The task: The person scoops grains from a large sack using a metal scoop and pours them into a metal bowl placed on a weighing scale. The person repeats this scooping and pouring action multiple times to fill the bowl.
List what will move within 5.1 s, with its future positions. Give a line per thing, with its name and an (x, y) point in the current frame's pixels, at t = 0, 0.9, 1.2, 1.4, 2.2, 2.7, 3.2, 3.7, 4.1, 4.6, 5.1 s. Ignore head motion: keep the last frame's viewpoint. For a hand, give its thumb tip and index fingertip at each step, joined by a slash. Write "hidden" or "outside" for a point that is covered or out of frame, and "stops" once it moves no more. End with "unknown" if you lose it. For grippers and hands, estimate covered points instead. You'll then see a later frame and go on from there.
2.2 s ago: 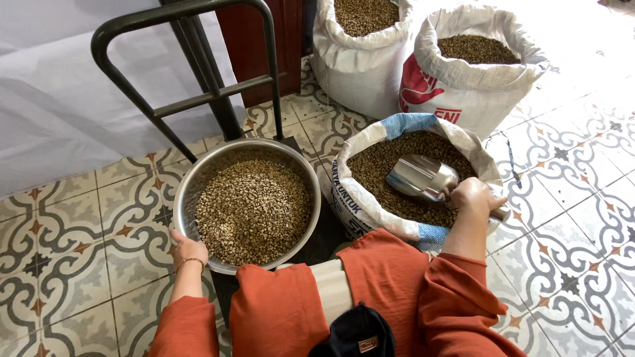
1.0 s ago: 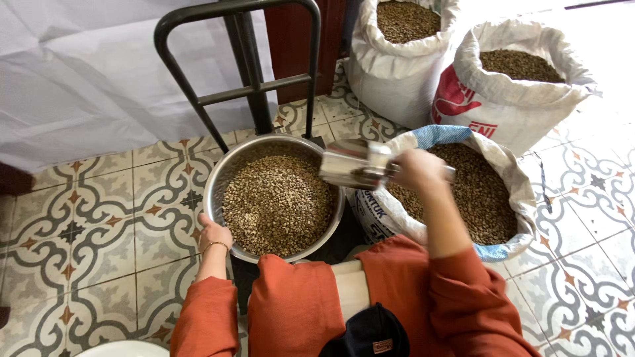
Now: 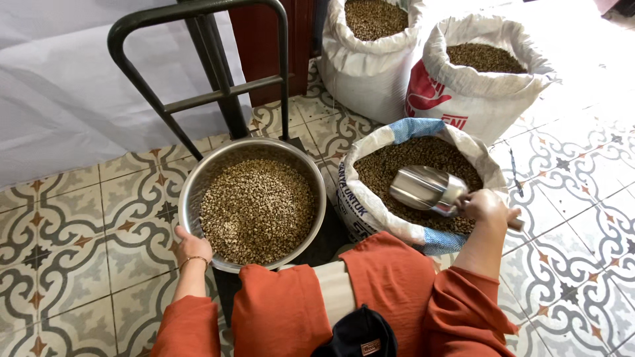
metal scoop: (435, 192) (416, 179) (370, 166) (325, 168) (429, 183) (404, 180) (412, 176) (305, 181) (330, 172) (433, 189) (400, 176)
right hand: (459, 210)/(456, 205) (436, 210)/(439, 196) (397, 176)/(401, 176) (358, 167)/(359, 167) (458, 195)/(451, 196) (429, 196)/(429, 193) (438, 199)/(437, 192) (342, 183)/(341, 181) (369, 180)/(363, 173) (457, 206)/(457, 207) (421, 196)/(425, 191)

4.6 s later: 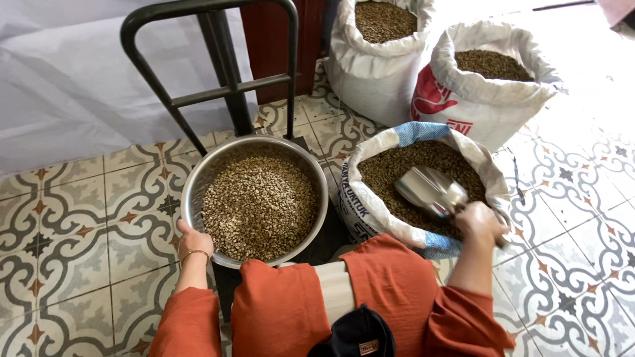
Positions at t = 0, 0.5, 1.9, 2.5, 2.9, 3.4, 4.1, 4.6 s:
metal scoop: (436, 194) (404, 179) (395, 163) (438, 212) (423, 206) (382, 179) (368, 169) (468, 206)
right hand: (459, 212)/(459, 213) (424, 200)/(427, 196) (430, 188)/(425, 172) (472, 227)/(481, 220) (454, 217)/(452, 216) (413, 197)/(414, 189) (400, 187)/(398, 177) (489, 237)/(496, 238)

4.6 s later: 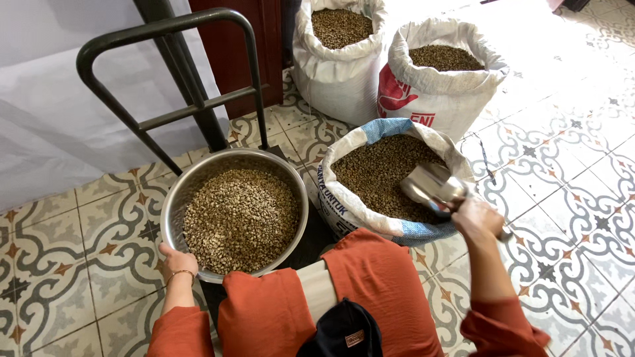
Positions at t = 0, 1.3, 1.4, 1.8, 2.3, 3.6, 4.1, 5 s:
metal scoop: (439, 191) (394, 168) (379, 167) (281, 167) (342, 150) (383, 171) (300, 179) (429, 196)
right hand: (461, 218)/(468, 218) (415, 199)/(417, 185) (401, 194)/(403, 181) (309, 173)/(308, 174) (374, 171)/(368, 160) (405, 196)/(408, 186) (325, 171)/(327, 171) (454, 202)/(464, 210)

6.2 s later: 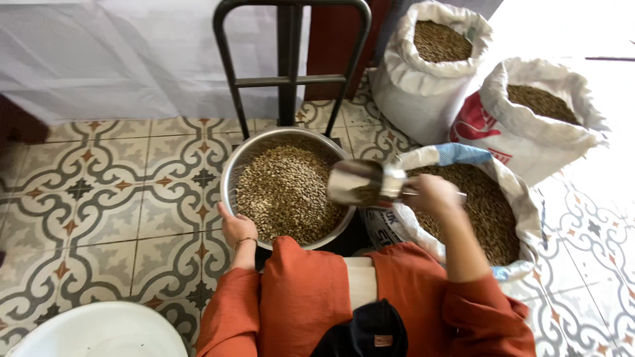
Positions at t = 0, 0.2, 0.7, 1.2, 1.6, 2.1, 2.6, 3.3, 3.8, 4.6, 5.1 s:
metal scoop: (371, 184) (330, 185) (415, 185) (451, 211) (440, 202) (421, 180) (365, 162) (476, 222) (438, 196) (358, 181) (365, 168)
right hand: (400, 205)/(402, 194) (360, 186)/(360, 187) (439, 217)/(441, 202) (473, 231)/(480, 234) (455, 232)/(462, 221) (444, 215)/(443, 200) (393, 163)/(393, 164) (502, 246)/(499, 242) (457, 217)/(460, 214) (381, 197)/(384, 192) (394, 191)/(399, 185)

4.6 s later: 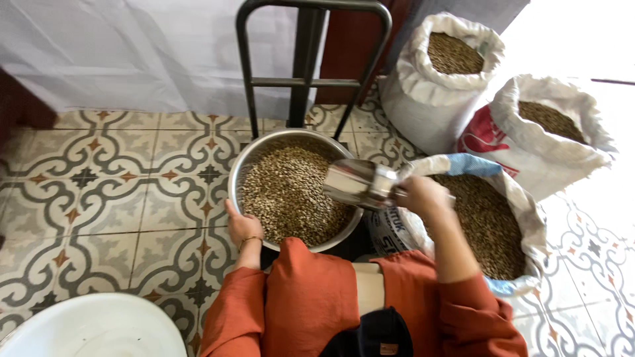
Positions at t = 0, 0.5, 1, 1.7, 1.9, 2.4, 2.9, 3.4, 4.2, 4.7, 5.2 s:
metal scoop: (367, 185) (375, 173) (472, 227) (452, 208) (454, 208) (347, 169) (407, 176) (470, 225) (465, 208) (381, 174) (372, 160)
right hand: (389, 203)/(392, 198) (403, 198)/(408, 192) (497, 251)/(497, 248) (463, 241)/(468, 233) (471, 240)/(477, 236) (373, 180)/(371, 179) (433, 208)/(434, 198) (492, 251)/(496, 250) (482, 237)/(482, 235) (407, 195)/(408, 193) (406, 170)/(402, 170)

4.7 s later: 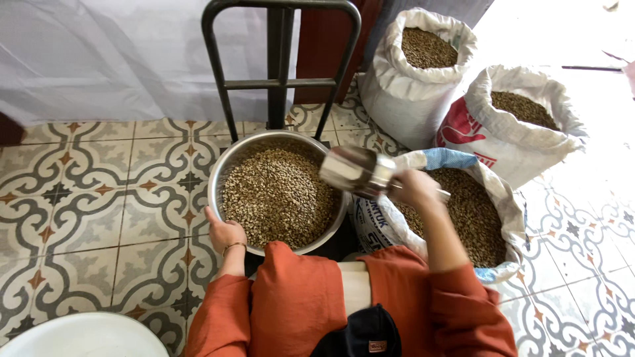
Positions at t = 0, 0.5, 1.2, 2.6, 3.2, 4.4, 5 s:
metal scoop: (363, 174) (354, 160) (454, 218) (327, 180) (457, 217) (404, 189) (352, 170)
right hand: (389, 193)/(390, 190) (387, 168)/(384, 168) (474, 238)/(482, 236) (357, 186)/(358, 188) (476, 244)/(479, 244) (425, 220)/(431, 219) (377, 174)/(378, 177)

